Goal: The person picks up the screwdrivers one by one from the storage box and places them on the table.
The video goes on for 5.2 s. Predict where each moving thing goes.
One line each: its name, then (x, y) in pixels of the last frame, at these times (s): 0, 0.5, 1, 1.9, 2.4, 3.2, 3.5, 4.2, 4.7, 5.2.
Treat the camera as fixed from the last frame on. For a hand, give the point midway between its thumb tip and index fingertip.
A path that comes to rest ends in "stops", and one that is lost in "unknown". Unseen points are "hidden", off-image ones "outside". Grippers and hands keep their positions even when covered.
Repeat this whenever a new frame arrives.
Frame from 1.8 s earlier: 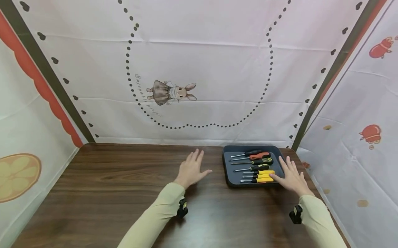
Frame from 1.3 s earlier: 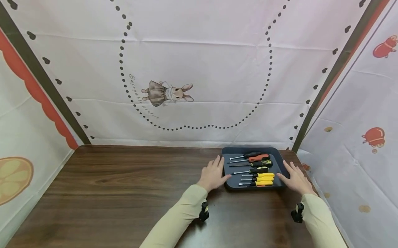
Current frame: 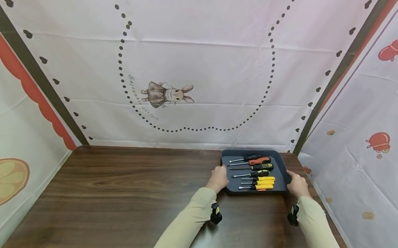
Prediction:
dark gray storage tray: (256, 171) (246, 172) (222, 173) (191, 173) stops
black-handled screwdriver: (248, 158) (248, 158) (248, 158) (248, 158) (248, 158) (248, 158) (248, 158) (185, 159) stops
left hand: (218, 174) (208, 173) (182, 171) (149, 173) stops
right hand: (279, 177) (271, 179) (248, 179) (218, 177) (218, 177) (210, 159) (202, 155) (195, 157) stops

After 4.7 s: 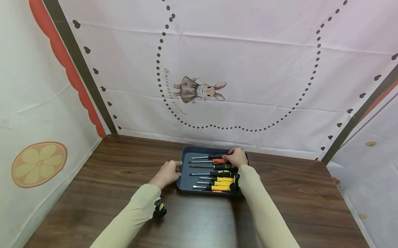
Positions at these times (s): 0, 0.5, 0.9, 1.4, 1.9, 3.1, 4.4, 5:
black-handled screwdriver: (211, 156) (210, 157) (209, 156) (213, 154) (216, 155) (237, 153) (270, 161) (270, 169)
right hand: (217, 155) (216, 155) (215, 153) (219, 151) (221, 152) (243, 151) (277, 160) (273, 168)

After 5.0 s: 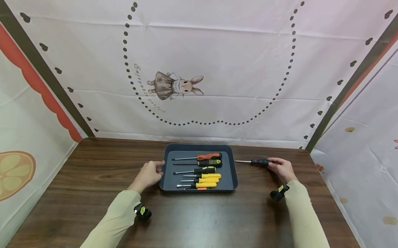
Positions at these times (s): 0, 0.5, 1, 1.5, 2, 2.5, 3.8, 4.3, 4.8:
right hand: (258, 161) (258, 159) (257, 158) (257, 158) (258, 156) (252, 143) (209, 151) (207, 153) (207, 155)

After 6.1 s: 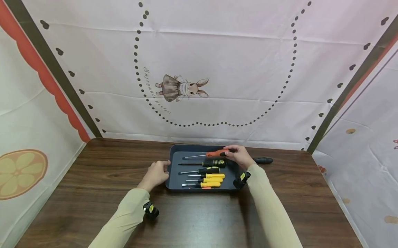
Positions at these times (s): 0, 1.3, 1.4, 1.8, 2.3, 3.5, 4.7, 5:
orange-handled screwdriver: (208, 154) (245, 148) (249, 148) (263, 149) (271, 158) (264, 165) stops
right hand: (216, 150) (253, 146) (256, 146) (272, 147) (279, 157) (269, 165) stops

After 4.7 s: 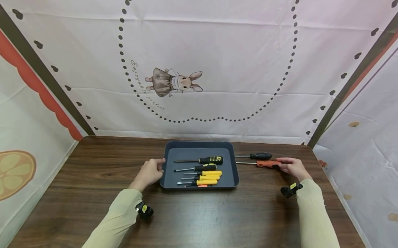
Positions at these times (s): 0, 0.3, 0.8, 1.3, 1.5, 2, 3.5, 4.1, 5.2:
black screwdriver with yellow dots: (200, 161) (200, 161) (200, 161) (200, 161) (200, 161) (200, 161) (200, 161) (200, 159) (234, 148)
right hand: (267, 161) (268, 161) (268, 152) (245, 141) (234, 142) (215, 148) (207, 160) (207, 157) (243, 148)

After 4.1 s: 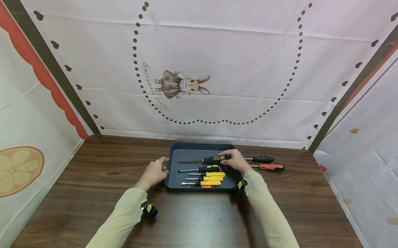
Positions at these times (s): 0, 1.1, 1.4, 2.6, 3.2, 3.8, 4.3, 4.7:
black screwdriver with yellow dots: (204, 160) (238, 150) (254, 152) (269, 170) (266, 174) stops
right hand: (211, 158) (247, 150) (263, 152) (277, 169) (273, 172) stops

